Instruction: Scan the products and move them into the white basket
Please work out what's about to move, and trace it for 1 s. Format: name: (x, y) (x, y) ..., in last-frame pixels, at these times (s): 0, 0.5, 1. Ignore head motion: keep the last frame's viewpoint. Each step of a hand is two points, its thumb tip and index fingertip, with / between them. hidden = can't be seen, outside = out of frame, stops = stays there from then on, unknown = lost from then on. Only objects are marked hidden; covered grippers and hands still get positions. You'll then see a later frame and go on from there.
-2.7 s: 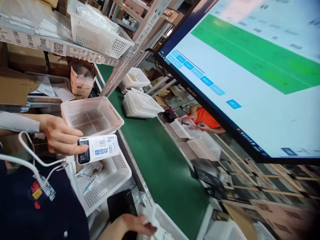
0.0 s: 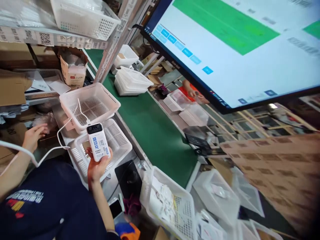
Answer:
left hand: (46, 127)/(46, 126) (44, 127)/(42, 123) (49, 160)/(63, 150)

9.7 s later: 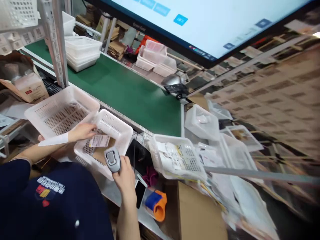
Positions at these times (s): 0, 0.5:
small labeled product packet: (99, 141) (98, 156)
left hand: (93, 130)/(94, 128) (77, 103)/(75, 106)
right hand: (116, 170)/(114, 161) (112, 165)/(110, 156)

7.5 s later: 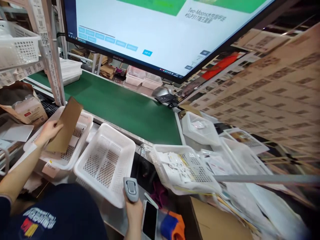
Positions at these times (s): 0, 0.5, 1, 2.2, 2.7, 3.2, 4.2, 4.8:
gray barcode scanner: (131, 189) (124, 183) (129, 186) (105, 173) (109, 180) (97, 169) (114, 168) (113, 152)
brown paper envelope: (65, 125) (107, 162) stops
thin dark product with white tag: hidden hidden hidden (94, 151) (90, 164) stops
left hand: (64, 126)/(60, 128) (76, 135)/(78, 134) (71, 130)/(70, 132) (99, 148)/(102, 151) (73, 134)/(75, 133) (66, 133)/(63, 134) unknown
right hand: (125, 190)/(127, 192) (121, 188)/(123, 184) (125, 192)/(129, 182) (109, 185)/(107, 177) (112, 191)/(109, 184) (103, 182)/(99, 172) (112, 175)/(114, 170) (111, 162)/(113, 155)

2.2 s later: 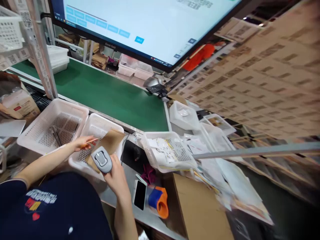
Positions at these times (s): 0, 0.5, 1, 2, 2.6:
gray barcode scanner: (102, 159) (105, 165) (94, 157) (110, 155) (108, 141)
thin dark product with white tag: (90, 141) (87, 154) stops
left hand: (95, 138)/(97, 140) (68, 127)/(70, 126) (61, 126)/(58, 127) unknown
right hand: (105, 170)/(104, 163) (108, 175)/(106, 169) (100, 168)/(96, 160) (108, 161)/(110, 156) (107, 149)/(109, 143)

